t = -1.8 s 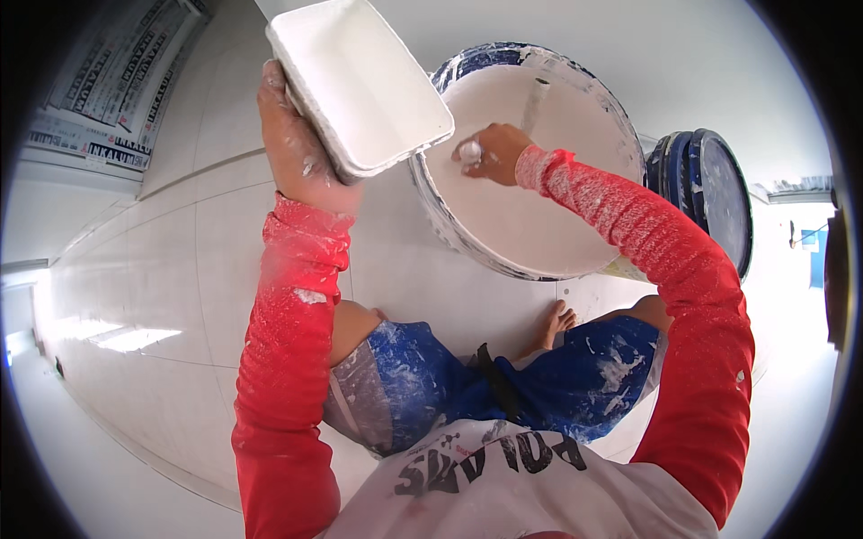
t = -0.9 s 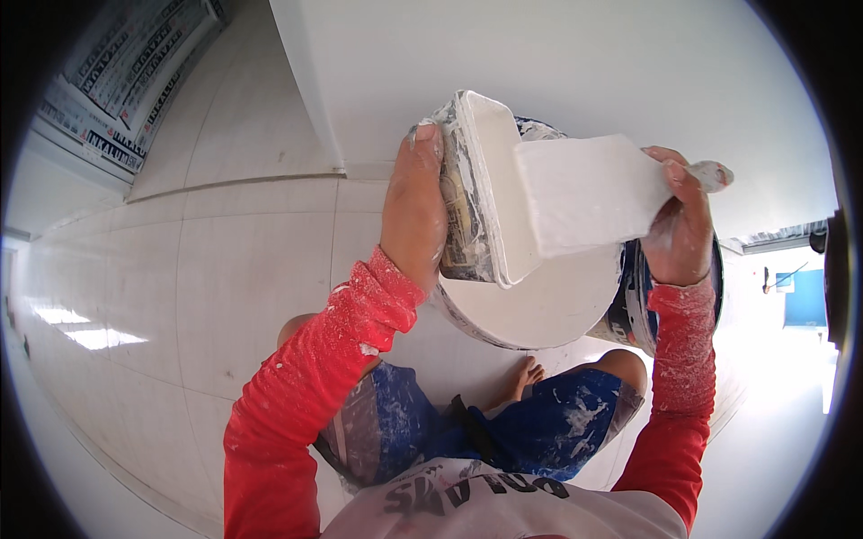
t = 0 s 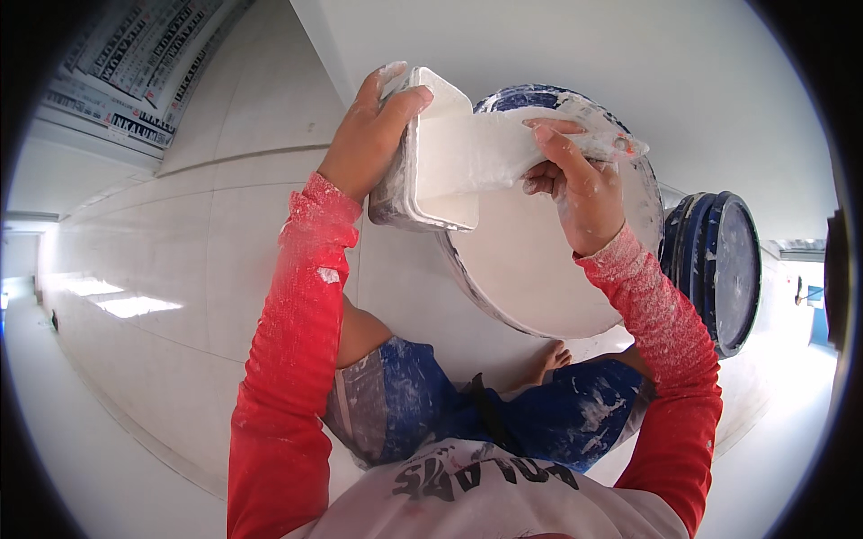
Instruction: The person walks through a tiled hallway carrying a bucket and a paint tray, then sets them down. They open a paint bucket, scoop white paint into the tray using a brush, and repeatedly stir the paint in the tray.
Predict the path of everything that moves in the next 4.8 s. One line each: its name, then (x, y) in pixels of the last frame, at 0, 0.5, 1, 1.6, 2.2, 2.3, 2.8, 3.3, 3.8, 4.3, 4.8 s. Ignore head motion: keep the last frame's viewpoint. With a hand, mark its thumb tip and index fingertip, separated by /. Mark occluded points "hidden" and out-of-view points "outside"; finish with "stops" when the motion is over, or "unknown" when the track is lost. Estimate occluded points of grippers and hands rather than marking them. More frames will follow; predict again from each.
white rectangular paint tray: (426, 151) (424, 160) (425, 163) (425, 161) (419, 165) (418, 165) (426, 164) (420, 169) (424, 166) stops
wide paintbrush: (526, 146) (525, 158) (529, 174) (575, 201) (545, 179) (521, 172) (583, 203) (515, 128) (600, 128) (570, 130) (533, 225)
right hand: (550, 131)/(532, 128) (555, 143)/(537, 139) (575, 152)/(555, 146) (628, 187)/(609, 173) (575, 227)/(579, 192) (549, 218)/(548, 186) (624, 240)/(627, 212) (552, 130)/(539, 112) (648, 134)/(629, 115) (624, 137)/(607, 117) (554, 271)/(563, 262)

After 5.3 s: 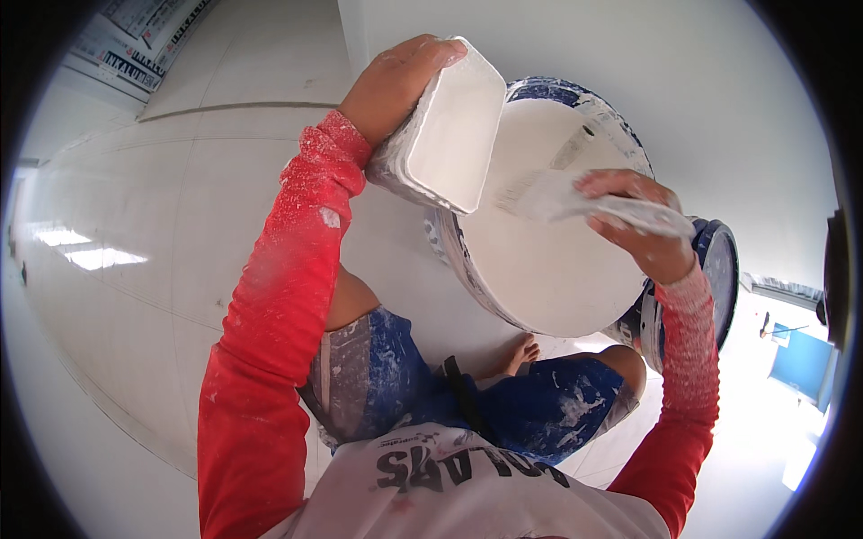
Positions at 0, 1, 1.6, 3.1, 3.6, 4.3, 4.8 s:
white rectangular paint tray: (442, 129) (460, 133) (458, 134) (449, 134) (462, 134) stops
wide paintbrush: (583, 202) (648, 203) (566, 148) (553, 189) (603, 219) (594, 196) (669, 174)
left hand: (447, 63)/(466, 59) (460, 58)/(463, 72) (461, 47)/(461, 73) (460, 48)/(462, 72) (455, 61)/(468, 63) (465, 48)/(466, 70) (468, 48)/(471, 72)
right hand: (589, 223)/(591, 198) (705, 184)/(682, 182) (620, 132)/(607, 128) (590, 238)/(597, 223) (634, 237)/(635, 222) (599, 207)/(592, 189) (713, 171)/(693, 148)

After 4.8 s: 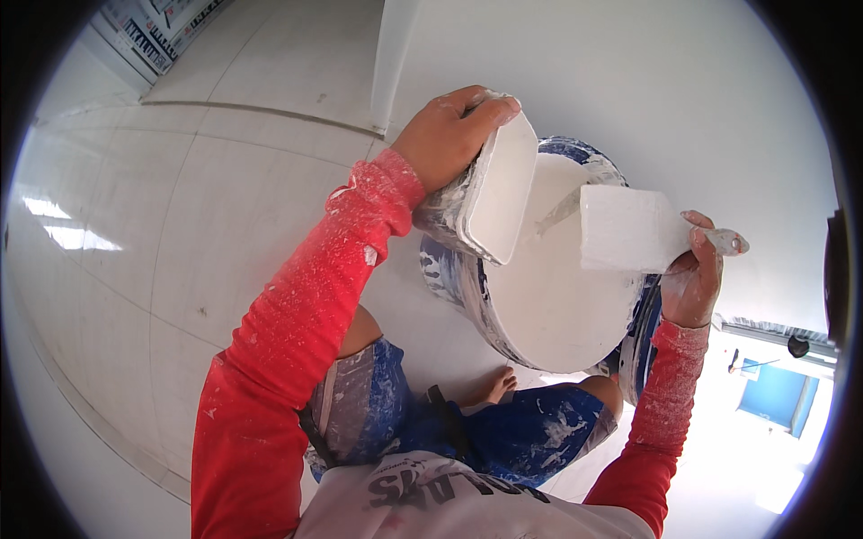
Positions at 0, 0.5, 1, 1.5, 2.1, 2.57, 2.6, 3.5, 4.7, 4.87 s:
wide paintbrush: (657, 232) (579, 203) (643, 235) (550, 226) (600, 283) (522, 243) (530, 242) (569, 201) (564, 239) (577, 256)
right hand: (695, 231)/(680, 210) (616, 204)/(604, 193) (685, 247)/(680, 227) (563, 272)/(567, 254) (608, 312)/(611, 289) (513, 257)/(507, 247) (521, 258)/(515, 247) (613, 203)/(603, 196) (583, 290)/(591, 276) (599, 310)/(608, 295)

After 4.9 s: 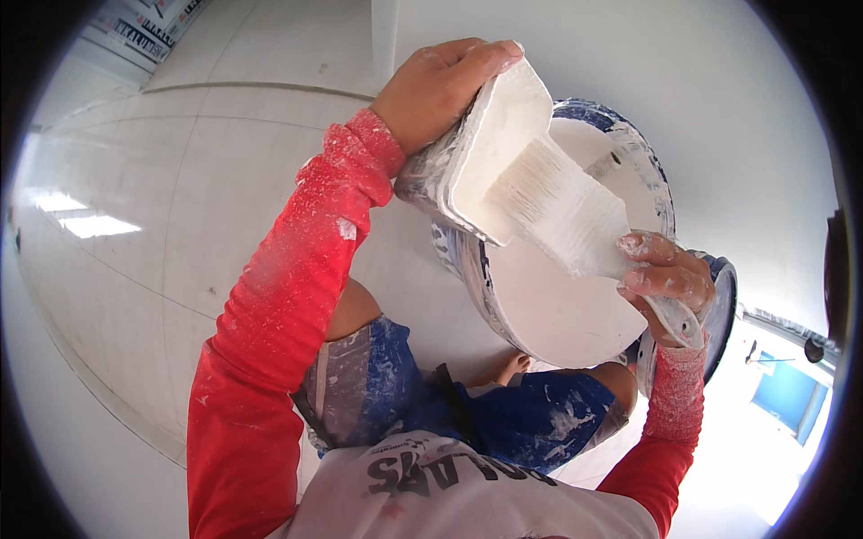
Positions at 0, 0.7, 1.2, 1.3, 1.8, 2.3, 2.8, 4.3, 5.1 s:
wide paintbrush: (593, 236) (532, 210) (678, 233) (674, 215) (613, 185) (664, 207) (575, 201) (651, 231) (608, 179)
left hand: (511, 55)/(511, 68) (509, 51)/(508, 63) (513, 50)/(513, 78) (512, 51)/(510, 78) (508, 51)/(501, 83) (506, 50)/(503, 77) (506, 50)/(502, 81) (515, 50)/(515, 75) (510, 58)/(505, 83)
right hand: (616, 300)/(627, 284) (520, 218)/(514, 205) (729, 231)/(724, 207) (733, 211)/(725, 191) (643, 189)/(641, 180) (683, 261)/(710, 231) (594, 272)/(602, 250) (680, 250)/(684, 215) (641, 181)/(633, 162)

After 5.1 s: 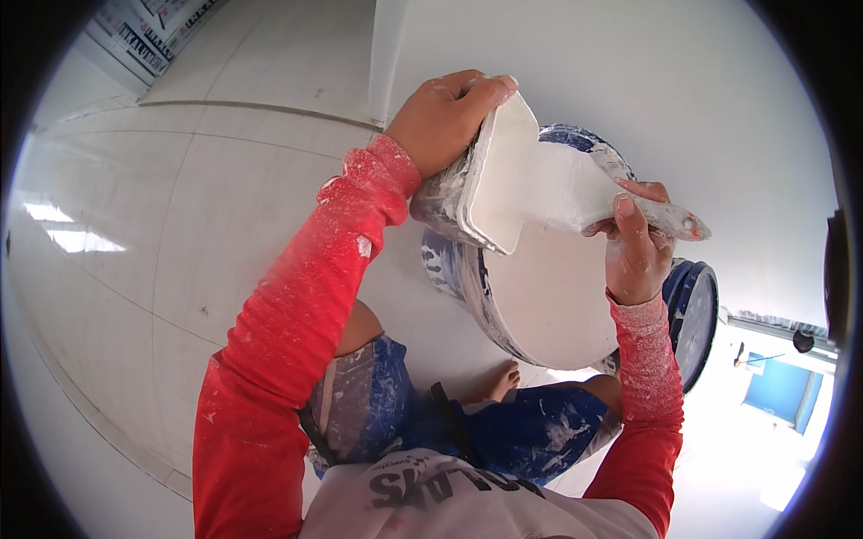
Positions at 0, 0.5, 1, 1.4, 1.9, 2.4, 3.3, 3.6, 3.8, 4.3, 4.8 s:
wide paintbrush: (593, 194) (664, 208) (568, 193) (585, 222) (589, 212) (590, 223) (584, 180) (583, 183) (592, 192) (603, 211) (650, 210)
left hand: (506, 85)/(499, 107) (503, 78)/(503, 91) (503, 75)/(499, 95) (502, 82)/(499, 105) (497, 76)/(499, 93) (502, 84)/(506, 96) (511, 80)/(504, 104) (508, 82)/(499, 105) (509, 81)/(499, 102) (503, 84)/(505, 87) (496, 80)/(499, 92)
right hand: (624, 195)/(616, 178) (706, 252)/(700, 214) (581, 230)/(584, 214) (603, 270)/(613, 257) (587, 226)/(584, 207) (595, 229)/(592, 213) (621, 195)/(611, 182) (624, 198)/(611, 184) (631, 204)/(621, 187) (640, 226)/(634, 214) (694, 268)/(701, 232)

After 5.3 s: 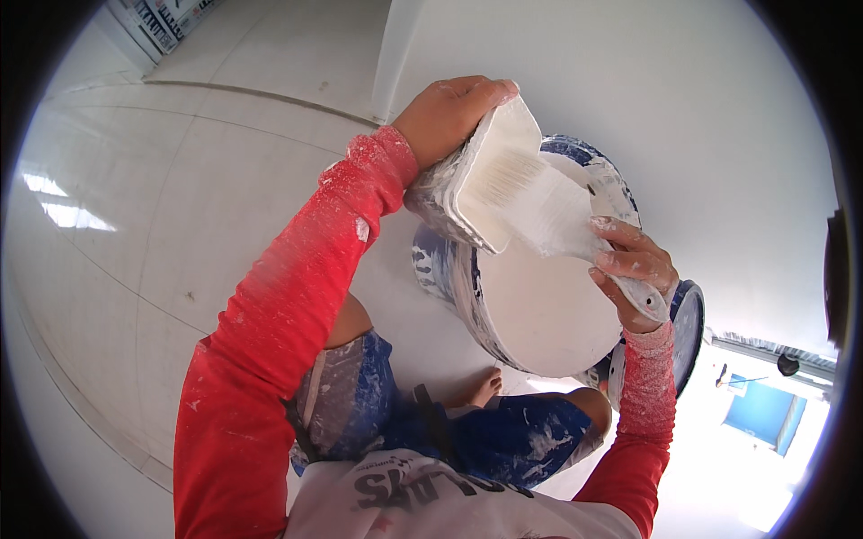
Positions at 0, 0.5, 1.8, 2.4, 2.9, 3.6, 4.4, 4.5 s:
wide paintbrush: (569, 224) (602, 284) (663, 221) (586, 213) (661, 215) (570, 229) (553, 246) (561, 254)
left hand: (511, 86)/(510, 107) (513, 95)/(509, 99) (517, 90)/(509, 109) (521, 95)/(510, 112) (498, 104)/(513, 101) (512, 89)/(511, 108) stops
right hand: (587, 275)/(596, 263) (629, 320)/(637, 302) (707, 229)/(692, 203) (622, 226)/(616, 209) (709, 268)/(704, 232) (582, 275)/(589, 263) (568, 297)/(584, 294) (570, 308)/(586, 306)

